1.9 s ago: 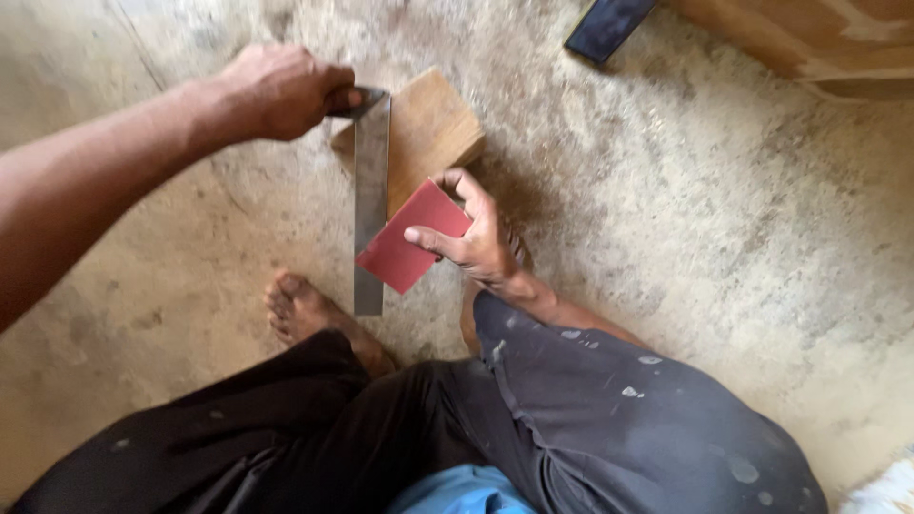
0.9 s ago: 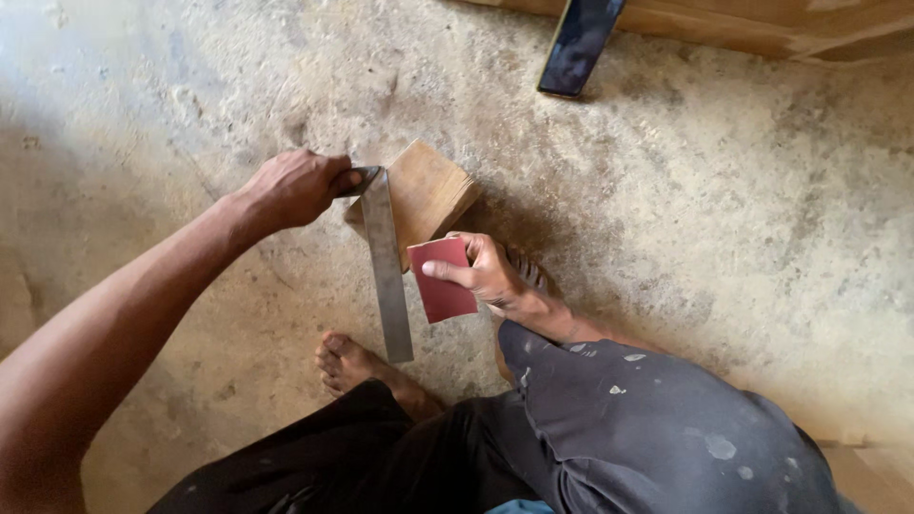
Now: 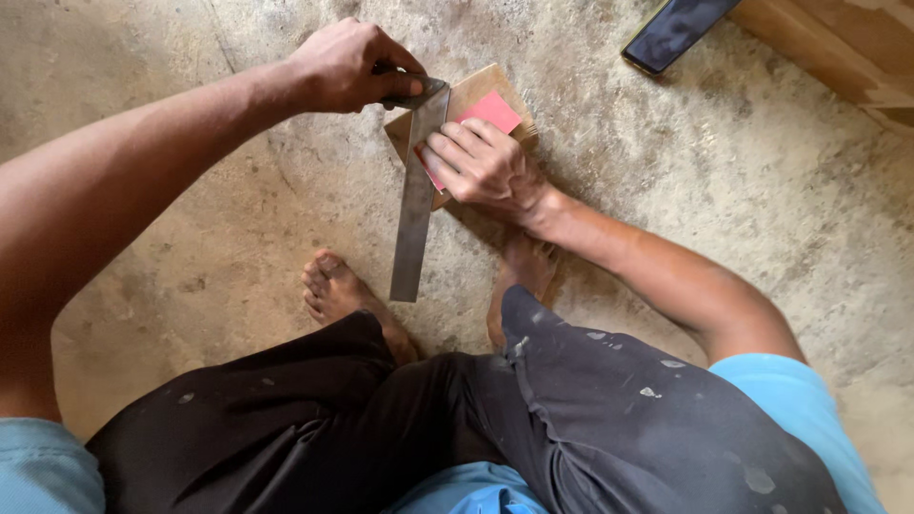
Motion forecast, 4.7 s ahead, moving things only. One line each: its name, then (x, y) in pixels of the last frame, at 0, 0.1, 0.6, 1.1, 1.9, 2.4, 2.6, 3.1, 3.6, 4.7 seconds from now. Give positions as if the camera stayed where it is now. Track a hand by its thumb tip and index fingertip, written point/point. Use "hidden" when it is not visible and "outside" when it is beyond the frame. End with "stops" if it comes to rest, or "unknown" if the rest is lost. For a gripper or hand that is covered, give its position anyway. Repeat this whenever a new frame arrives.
red sandpaper piece: (471, 137) (475, 125) (482, 127) (461, 112) (472, 109) (465, 109) (477, 95) (470, 99) (477, 83) (458, 104)
left hand: (415, 88)/(420, 80) (418, 88)/(421, 80) (423, 91)/(425, 79) (419, 97)/(422, 90) (420, 97)/(414, 90) (413, 94)/(405, 85) (413, 92)/(402, 82) (415, 82)/(407, 74) (412, 84)/(405, 76) (414, 78)/(403, 67)
right hand: (430, 153)/(433, 147) (427, 137)/(439, 135) (432, 141)/(451, 138) (432, 144)/(429, 133) (440, 136)/(429, 122) (427, 135)/(418, 119) (440, 126)/(431, 109) (422, 113)/(425, 108) (440, 101)/(431, 103) (429, 130)/(417, 118)

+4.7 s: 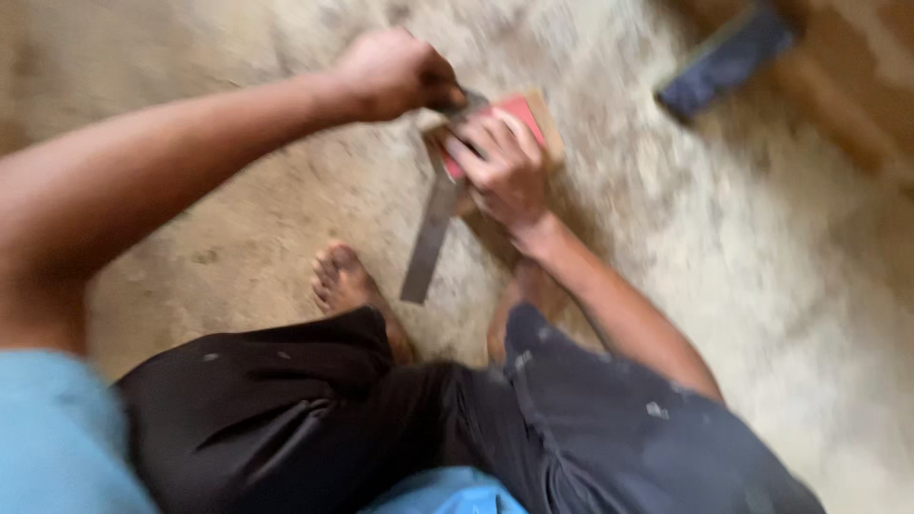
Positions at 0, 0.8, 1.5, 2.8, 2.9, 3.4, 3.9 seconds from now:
red sandpaper piece: (496, 134) (480, 144) (484, 146) (501, 138) (502, 142) (498, 158) (501, 172)
left hand: (457, 106)/(447, 96) (449, 113)/(432, 121) (450, 113)/(446, 117) (447, 118)/(443, 111) (448, 120)/(441, 113) (441, 120)/(441, 115) (448, 123)/(447, 118)
right hand: (465, 154)/(455, 142) (464, 170)/(438, 144) (470, 166)/(442, 148) (460, 152)/(463, 150) (455, 164)/(457, 157) (453, 167)/(463, 168) (455, 173)/(468, 182)

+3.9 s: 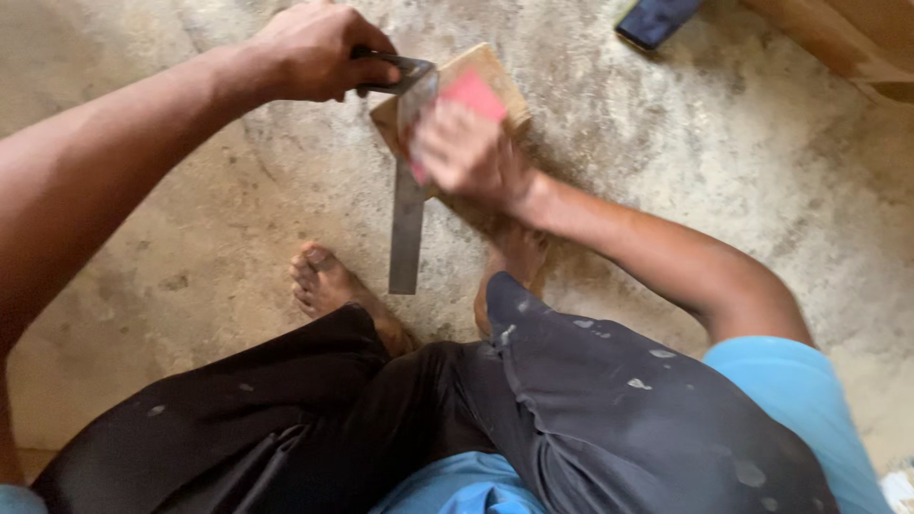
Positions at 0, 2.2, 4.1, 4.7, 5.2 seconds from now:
metal try square with black handle: (410, 164) (416, 130) hidden hidden (412, 138)
red sandpaper piece: (460, 120) (443, 145) (425, 152) (429, 162) (537, 159)
left hand: (390, 74)/(388, 66) (394, 51)/(387, 56) unknown
right hand: (409, 132)/(426, 139) (417, 153)/(409, 141) (408, 155)/(397, 141) (431, 133)/(421, 137) (576, 150)/(536, 144)

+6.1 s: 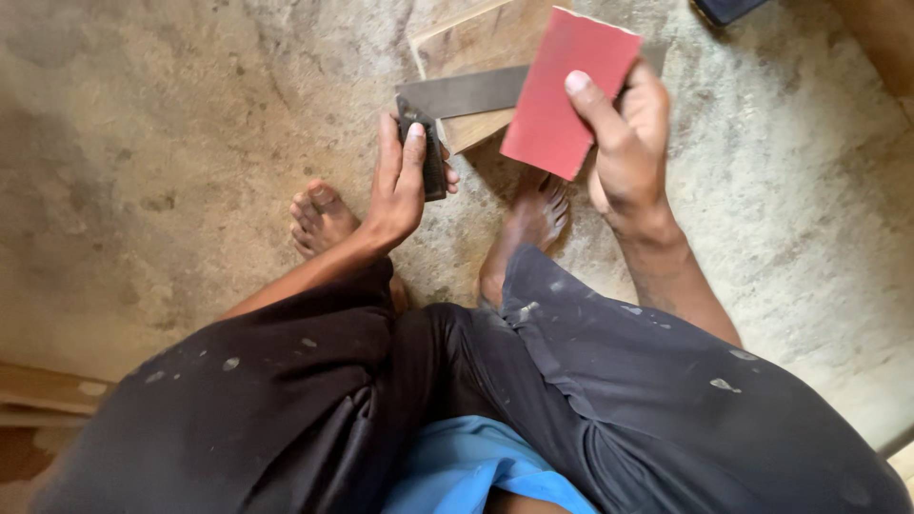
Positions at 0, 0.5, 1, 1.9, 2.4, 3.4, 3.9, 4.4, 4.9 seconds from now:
metal try square with black handle: (493, 90) (503, 86) (503, 104) (645, 70) stops
red sandpaper piece: (571, 93) (569, 99) (558, 116) (546, 93) (552, 97) (546, 104) (544, 113) (522, 131) (525, 126)
left hand: (417, 132)/(419, 128) (429, 138)/(424, 127) (446, 145)/(421, 108) (531, 138)/(538, 65) (534, 131)/(508, 24) (513, 102)/(526, 68) (510, 109)/(513, 89) (503, 112)/(500, 90) (502, 117)/(490, 97)
right hand: (572, 83)/(575, 55) (579, 101)/(576, 73) (572, 120)/(571, 97) (535, 141)/(589, 21) (557, 115)/(555, 60) (546, 108)/(545, 67) (538, 109)/(540, 81) (564, 91)/(569, 87) (559, 101)/(566, 89)

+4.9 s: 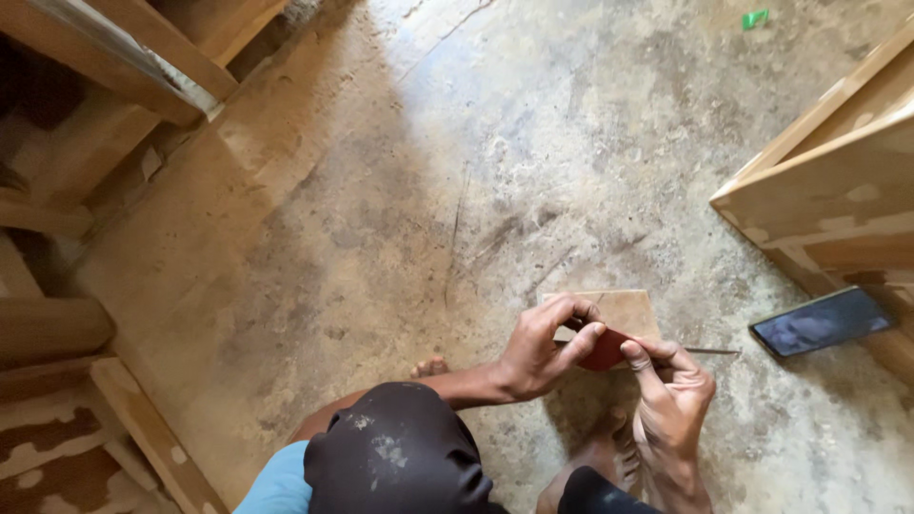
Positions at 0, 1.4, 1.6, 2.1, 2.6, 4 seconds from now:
metal try square with black handle: (697, 350) (697, 350) (697, 350) (697, 350) (697, 350) (587, 352)
red sandpaper piece: (606, 348) (614, 341) (613, 340) (610, 343) (667, 356) (661, 365)
left hand: (596, 330)/(592, 319) (599, 330)/(594, 316) (597, 329)/(593, 315) (584, 327)/(587, 316) (516, 380)/(503, 334) (527, 311)/(524, 321)
right hand: (629, 348)/(634, 343) (617, 357)/(627, 338) (614, 354)/(624, 338) (623, 359)/(633, 345) (679, 359)/(689, 341) (661, 362)/(666, 341)

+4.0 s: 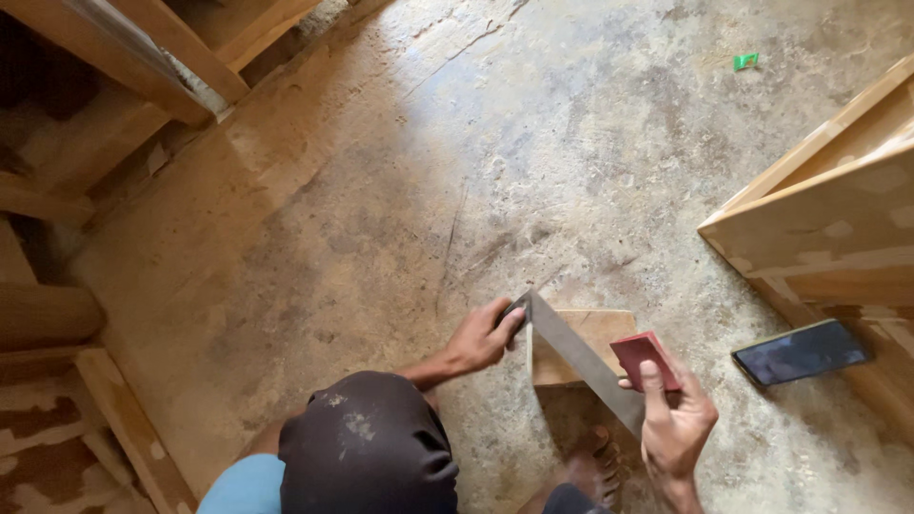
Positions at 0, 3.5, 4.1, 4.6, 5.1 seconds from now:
red sandpaper piece: (646, 363) (559, 381) (552, 368) (660, 386) (654, 378)
right hand: (645, 360)/(651, 340) (573, 384)/(564, 360) (570, 383)/(553, 360) (670, 403)/(658, 384) (671, 383)/(665, 390)

